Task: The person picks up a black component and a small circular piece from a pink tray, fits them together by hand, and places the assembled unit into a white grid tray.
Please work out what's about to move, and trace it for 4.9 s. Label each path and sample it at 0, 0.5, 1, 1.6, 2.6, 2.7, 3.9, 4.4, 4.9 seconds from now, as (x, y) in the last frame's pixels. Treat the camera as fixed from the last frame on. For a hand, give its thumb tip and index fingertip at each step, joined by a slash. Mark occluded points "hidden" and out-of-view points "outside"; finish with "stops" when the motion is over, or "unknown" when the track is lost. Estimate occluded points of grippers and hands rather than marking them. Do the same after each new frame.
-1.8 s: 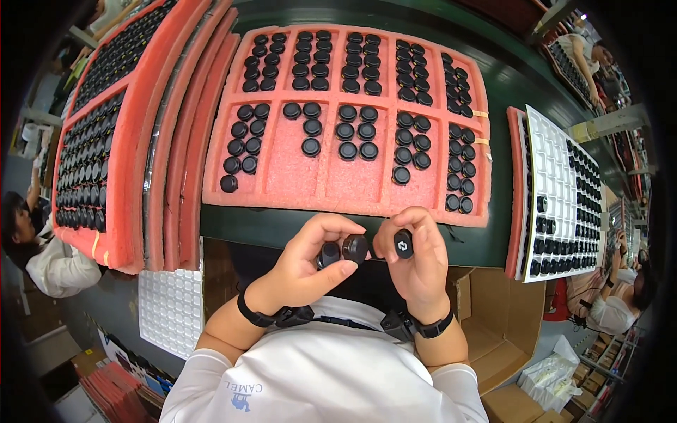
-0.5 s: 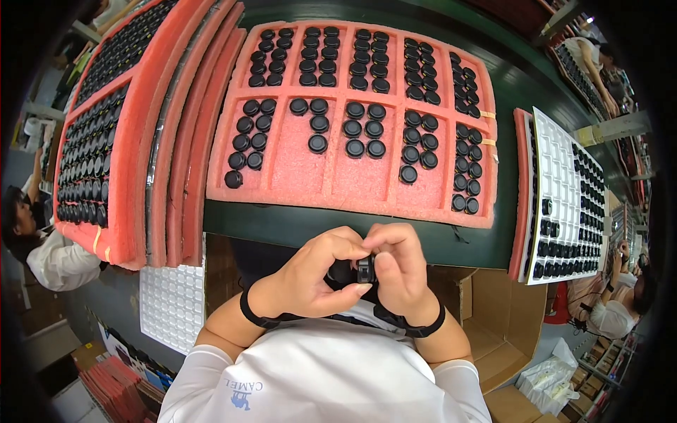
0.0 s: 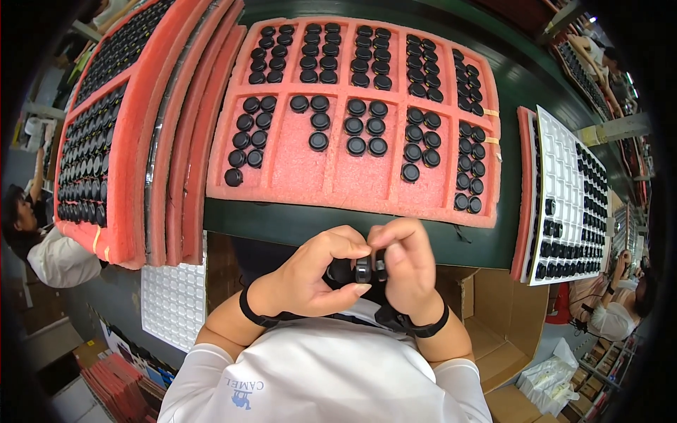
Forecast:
black round component: (363, 270) (359, 263) (360, 262) (362, 267) (364, 259) (372, 258) (571, 230) hidden hidden
small black circular piece: (338, 271) (332, 266) (328, 261) (316, 266) (322, 261) (330, 260) (347, 242) (357, 244) (337, 235)
black oval piece with white mark: (381, 269) (387, 258) hidden hidden hidden hidden hidden (386, 244) hidden
left hand: (362, 285)/(363, 251) (358, 282)/(360, 246) (359, 291)/(360, 241) (359, 289)/(356, 251) (361, 283)/(363, 245) (361, 281)/(365, 244) (348, 250)/(362, 226) (369, 254)/(366, 201) (334, 245)/(350, 215)
right hand: (393, 254)/(385, 236) (381, 278)/(375, 238) (362, 281)/(372, 251) (364, 281)/(375, 251) (377, 273)/(388, 260) (380, 271)/(391, 259) (568, 234)/(574, 227) (384, 254)/(386, 231) (455, 217)/(462, 204)

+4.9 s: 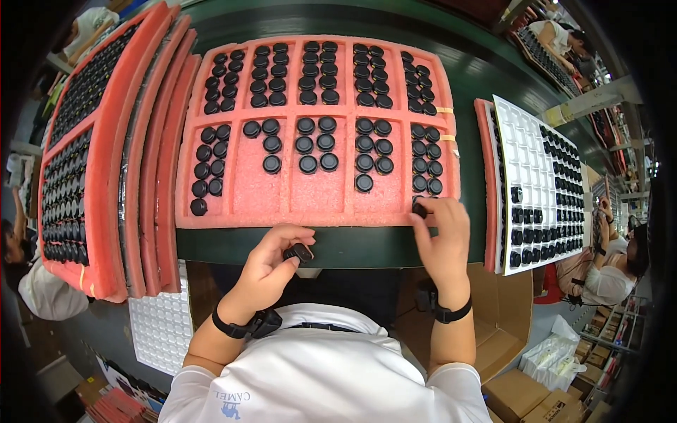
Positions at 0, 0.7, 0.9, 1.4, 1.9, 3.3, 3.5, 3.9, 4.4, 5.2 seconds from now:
black round component: (420, 208) (328, 267) (328, 266) (331, 258) (340, 262) (327, 273) (315, 273) (312, 266) (435, 231) (543, 215)
small black circular piece: (298, 253) (304, 268) (303, 268) (306, 262) hidden (309, 279) (297, 274) (291, 268) (304, 255) (297, 250)
left hand: (297, 262)/(308, 232) (330, 283)/(333, 251) (330, 280)/(333, 251) (323, 268)/(338, 240) (348, 279)/(339, 250) (335, 289)/(327, 261) (326, 291)/(318, 260) (317, 286)/(310, 251) (313, 268)/(320, 240) (302, 263)/(302, 240)
right hand: (415, 220)/(420, 206) (337, 276)/(341, 254) (334, 274)/(338, 254) (389, 231)/(360, 231) (354, 256)/(347, 237) (344, 263)/(343, 243) (351, 267)/(345, 245) (322, 277)/(323, 250) (440, 244)/(448, 228) (540, 219)/(545, 216)

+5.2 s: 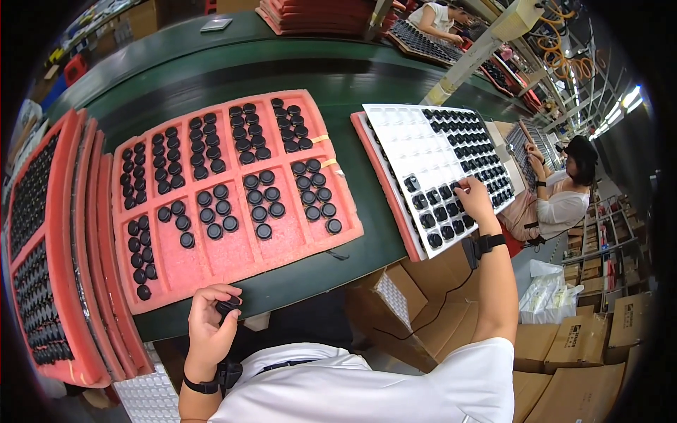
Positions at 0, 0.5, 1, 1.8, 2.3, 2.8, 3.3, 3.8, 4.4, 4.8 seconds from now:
black round component: (333, 226) (333, 226) (333, 226) (338, 226) (302, 270) (254, 317) (247, 317) (252, 321) stops
small black circular piece: (227, 306) (239, 301) (232, 312) (215, 313) (233, 309) (236, 322) (234, 326) (238, 329) (238, 331) (232, 332)
black oval piece with white mark: hidden hidden hidden hidden hidden (275, 296) (273, 305) (272, 308) (271, 313) hidden
left hand: (237, 315)/(228, 296) (243, 309)/(240, 294) (240, 315)/(222, 291) (222, 321)/(223, 303) (248, 307)/(246, 291) (251, 328)/(256, 302) (257, 328)/(240, 306) (263, 336)/(243, 313) (265, 338)/(244, 317) (258, 340)/(238, 316)
right hand: (456, 192)/(460, 187) (396, 214)/(397, 196) (248, 315)/(237, 300) (346, 220)/(353, 221) (300, 276)/(303, 261) (285, 279)/(265, 285) (282, 299)/(262, 293) (269, 304)/(253, 299) (274, 298)/(257, 298) (261, 324)/(251, 302)

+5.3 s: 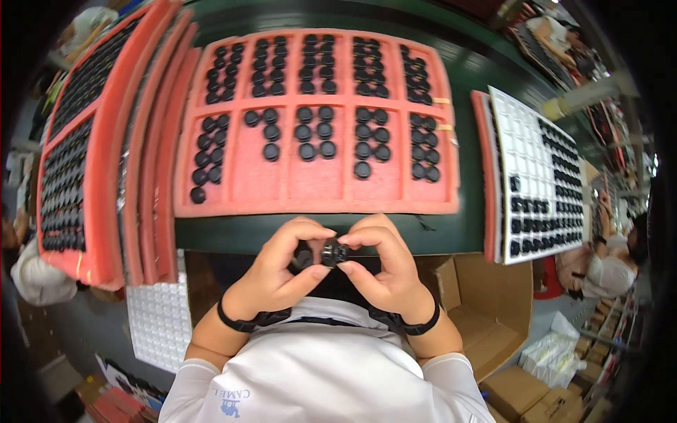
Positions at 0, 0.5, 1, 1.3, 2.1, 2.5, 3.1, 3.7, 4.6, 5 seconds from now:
black round component: (333, 253) (521, 197) (525, 184) stops
black round component: (433, 174) (433, 174) (433, 174) (433, 174) (433, 174) (430, 171) (379, 227) (322, 249) (325, 256) (323, 261)
small black circular piece: (303, 258) (301, 237) (305, 238) (304, 239) (323, 246) (315, 245) (304, 243) (297, 250) (301, 259) (302, 263)
left hand: (326, 269)/(326, 237) (306, 251)/(308, 226) (303, 248)/(310, 227) (305, 249)/(309, 223) (319, 255)/(322, 221) (291, 247)/(302, 240) (327, 249)/(332, 232) (317, 260)/(329, 232) (326, 277)/(317, 244) (331, 283)/(320, 249)
right hand: (343, 265)/(347, 240) (527, 206)/(531, 196) (525, 189)/(531, 179) (481, 192)/(490, 172) (343, 259)/(344, 234) (429, 191)/(437, 181) (377, 230)/(386, 213) (373, 229)/(347, 225) (337, 254)/(328, 231) (344, 246)/(334, 237)

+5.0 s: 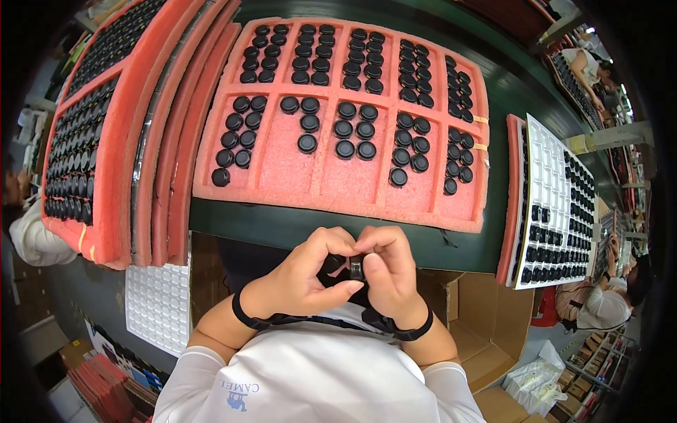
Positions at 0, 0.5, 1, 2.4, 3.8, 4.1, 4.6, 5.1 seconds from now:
black round component: (357, 268) (352, 271) (351, 270) (569, 242) hidden hidden hidden hidden
small black circular piece: (331, 265) (329, 266) (327, 266) (317, 237) hidden hidden (371, 203) hidden
black oval piece with white mark: hidden (373, 268) (385, 264) hidden (343, 251) (362, 231) (387, 204) hidden
left hand: (357, 289)/(352, 254) (354, 290)/(351, 255) (352, 290)/(351, 254) (322, 248)/(336, 232) (338, 265)/(341, 223) (346, 238)/(350, 218) (370, 205)/(380, 184) (358, 157)/(364, 145)
right hand: (381, 256)/(369, 244) (367, 258)/(363, 244) (394, 259)/(379, 233) (567, 245)/(571, 243) (347, 260)/(340, 242) (358, 247)/(363, 225) (379, 216)/(387, 195) (398, 188)/(409, 175)

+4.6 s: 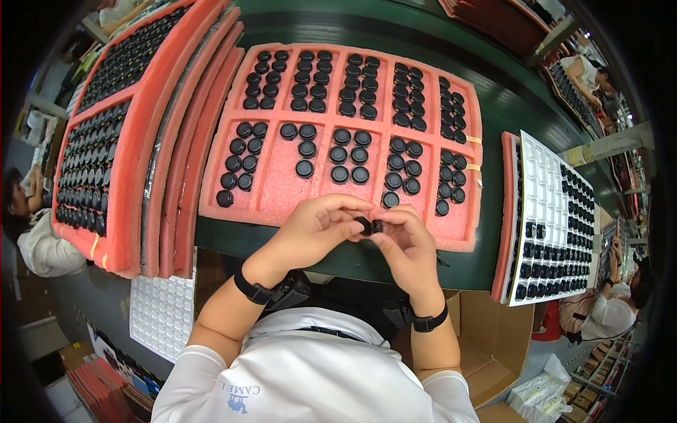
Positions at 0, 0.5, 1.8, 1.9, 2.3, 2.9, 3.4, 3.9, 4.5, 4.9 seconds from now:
black round component: (390, 199) (391, 200) (350, 274) (346, 270) (342, 266) (349, 277) (347, 283) (347, 286) (347, 276) (394, 257)
black round component: (360, 176) (358, 175) (362, 191) stops
small black circular piece: (362, 225) hidden (322, 277) (322, 275) (322, 270) (326, 283) (325, 288) (323, 287) (318, 278) (315, 273)
black oval piece with white mark: (378, 226) hidden hidden (384, 269) (386, 268) hidden hidden (359, 286) hidden hidden
left hand: (360, 227)/(370, 208) (352, 181)/(358, 169) (347, 290)/(357, 256) (340, 284)/(353, 255) (340, 287)/(344, 252) (346, 292)/(346, 261) (344, 300)/(347, 267) (345, 297)/(347, 267) (346, 295)/(344, 258) (348, 276)/(348, 249)
right hand: (370, 238)/(377, 217) (391, 210)/(401, 198) (357, 286)/(362, 263) (394, 267)/(380, 254) (408, 255)/(381, 250) (360, 268)/(355, 251) (383, 267)/(365, 255) (368, 266)/(356, 251) (347, 289)/(355, 262) (400, 271)/(410, 249)

